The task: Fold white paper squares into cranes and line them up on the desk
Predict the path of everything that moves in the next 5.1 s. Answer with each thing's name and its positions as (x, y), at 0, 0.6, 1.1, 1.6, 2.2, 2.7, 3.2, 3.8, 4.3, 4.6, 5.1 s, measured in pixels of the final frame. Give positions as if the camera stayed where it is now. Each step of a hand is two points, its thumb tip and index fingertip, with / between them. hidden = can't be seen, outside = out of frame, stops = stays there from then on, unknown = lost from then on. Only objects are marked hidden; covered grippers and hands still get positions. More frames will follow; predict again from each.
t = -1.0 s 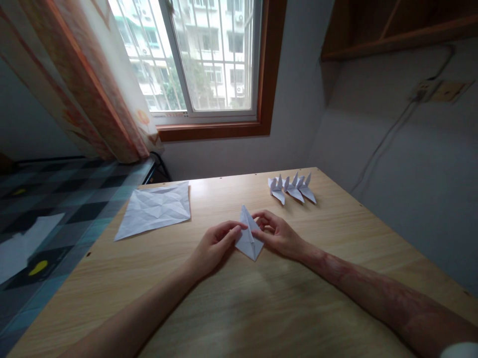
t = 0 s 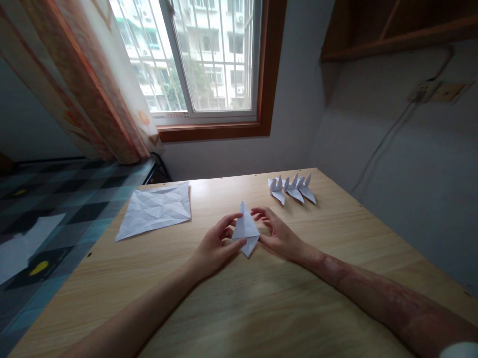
white folded origami paper: (246, 231) (243, 236) (238, 235) (240, 240) (241, 230) (242, 227) (240, 227) (238, 233) (243, 240) (244, 241) (234, 232)
left hand: (246, 240)/(244, 217) (240, 228)/(245, 223) (237, 223)/(241, 225) (238, 228)/(236, 222) (241, 229)/(243, 225) (238, 224)/(238, 224) (239, 230)/(237, 223) (232, 226)/(230, 218) (232, 234)/(237, 236) (234, 234)/(238, 234) (229, 232)/(233, 229)
right hand: (252, 233)/(250, 213) (251, 239)/(255, 231) (247, 249)/(250, 229) (249, 241)/(250, 232) (256, 224)/(253, 225) (254, 229)/(256, 233) (257, 231)/(255, 230) (253, 230)/(249, 224) (252, 234)/(254, 238) (255, 236)/(247, 240) (251, 251)/(237, 248)

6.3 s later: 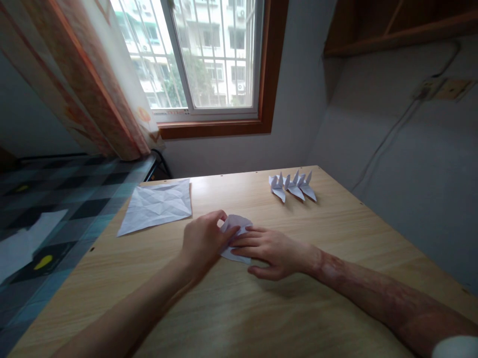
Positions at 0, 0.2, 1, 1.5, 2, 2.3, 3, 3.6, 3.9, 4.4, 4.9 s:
white folded origami paper: (235, 235) (235, 234) (231, 233) (235, 227) (234, 226) (234, 226) (235, 227) (235, 228) (236, 227) (234, 226) (232, 220)
left hand: (236, 225)/(225, 226) (234, 223)/(220, 230) (231, 219)/(226, 223) (229, 224)/(230, 215) (220, 227)/(226, 214) (221, 223)/(225, 212) (222, 246)/(233, 244) (230, 247)/(234, 247) (226, 235)/(228, 235) (220, 224)/(220, 220) (219, 215)/(211, 204)
right hand: (250, 273)/(226, 257) (251, 276)/(226, 258) (250, 274)/(233, 262) (249, 258)/(247, 250) (250, 239)/(251, 244) (251, 236)/(253, 241) (251, 236)/(250, 240) (252, 237)/(251, 241) (252, 237)/(251, 240) (255, 230)/(246, 229) (254, 235)/(244, 235)

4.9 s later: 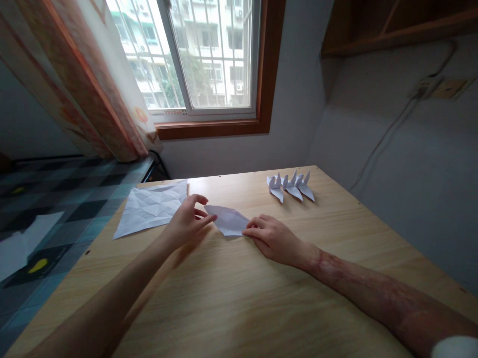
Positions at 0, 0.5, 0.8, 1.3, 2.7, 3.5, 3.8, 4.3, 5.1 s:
white folded origami paper: (230, 222) (238, 237) (226, 247) (226, 252) (242, 225) (240, 233) (238, 234) (234, 233) (233, 238)
left hand: (217, 216)/(209, 206) (223, 223)/(224, 217) (223, 224)/(220, 211) (222, 224)/(227, 219) (230, 243)/(241, 237) (229, 227)/(227, 224) (231, 235)/(231, 229) (221, 223)/(220, 225) (227, 258)/(236, 225)
right hand: (252, 237)/(242, 237) (254, 231)/(246, 218) (245, 257)/(230, 234) (245, 265)/(228, 241) (250, 244)/(246, 230) (256, 228)/(255, 229) (255, 233)/(247, 234) (255, 234)/(247, 236) (254, 237)/(249, 237)

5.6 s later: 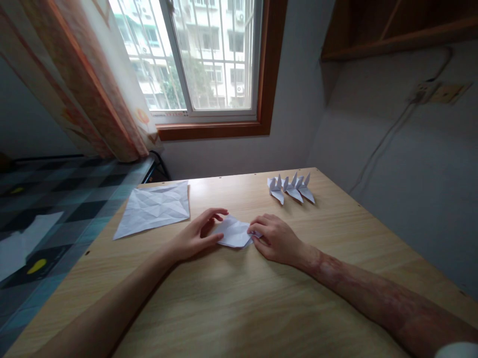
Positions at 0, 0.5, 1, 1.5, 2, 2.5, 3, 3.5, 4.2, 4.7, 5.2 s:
white folded origami paper: (235, 234) (233, 232) (234, 233) (235, 233) (234, 238) (246, 234) (246, 236) (250, 234) (248, 232) (248, 233) (245, 234)
left hand: (223, 235)/(227, 215) (219, 218)/(216, 227) (221, 225)/(220, 226) (224, 229)/(219, 235) (222, 222)/(221, 231) (235, 253)/(249, 242) (240, 266)/(249, 244) (240, 277)/(255, 245) (241, 282)/(257, 244) (237, 245)/(246, 246) (244, 259)/(249, 250)
right hand: (254, 238)/(250, 237) (254, 238)/(249, 237) (254, 238)/(249, 237) (255, 239)/(250, 238) (253, 240)/(250, 239) (251, 238)/(253, 207) (260, 230)/(250, 220) (269, 227)/(257, 223) (263, 232)/(258, 234) (257, 239)/(254, 238) (258, 245)/(251, 246)

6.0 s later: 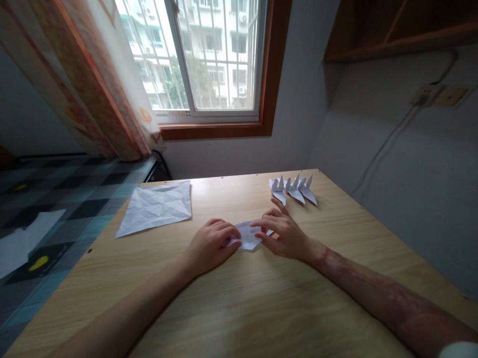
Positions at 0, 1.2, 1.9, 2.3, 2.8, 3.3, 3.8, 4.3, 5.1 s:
left hand: (240, 242)/(239, 241) (237, 252)/(252, 241) (238, 241)/(237, 243) (239, 240)/(242, 231) (239, 241)/(244, 237) (239, 244)/(247, 244) (237, 248)/(247, 244) (232, 240)/(241, 236) (237, 238)/(241, 234)
right hand: (257, 234)/(250, 229) (261, 229)/(254, 233) (252, 241)/(253, 241) (252, 242)/(246, 224) (252, 240)/(247, 236) (253, 241)/(249, 242) (253, 249)/(246, 245) (257, 245)/(242, 237) (254, 232)/(254, 234)

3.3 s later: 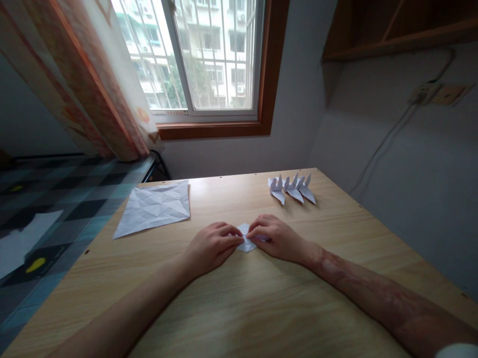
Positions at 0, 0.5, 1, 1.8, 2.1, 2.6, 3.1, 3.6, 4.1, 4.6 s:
left hand: (238, 244)/(246, 243) (236, 247)/(245, 244) (231, 240)/(240, 235) (236, 237)/(239, 233) (236, 237)/(242, 227) (239, 246)/(248, 242) (240, 244)/(242, 245) (237, 246)/(246, 247) (238, 246)/(246, 246) (238, 243)/(244, 240)
right hand: (252, 240)/(247, 241) (252, 248)/(245, 244) (255, 245)/(241, 237) (252, 232)/(252, 233) (252, 229)/(256, 234) (257, 230)/(253, 233) (250, 241)/(254, 243) (252, 238)/(250, 231) (253, 240)/(245, 235) (251, 246)/(247, 240)

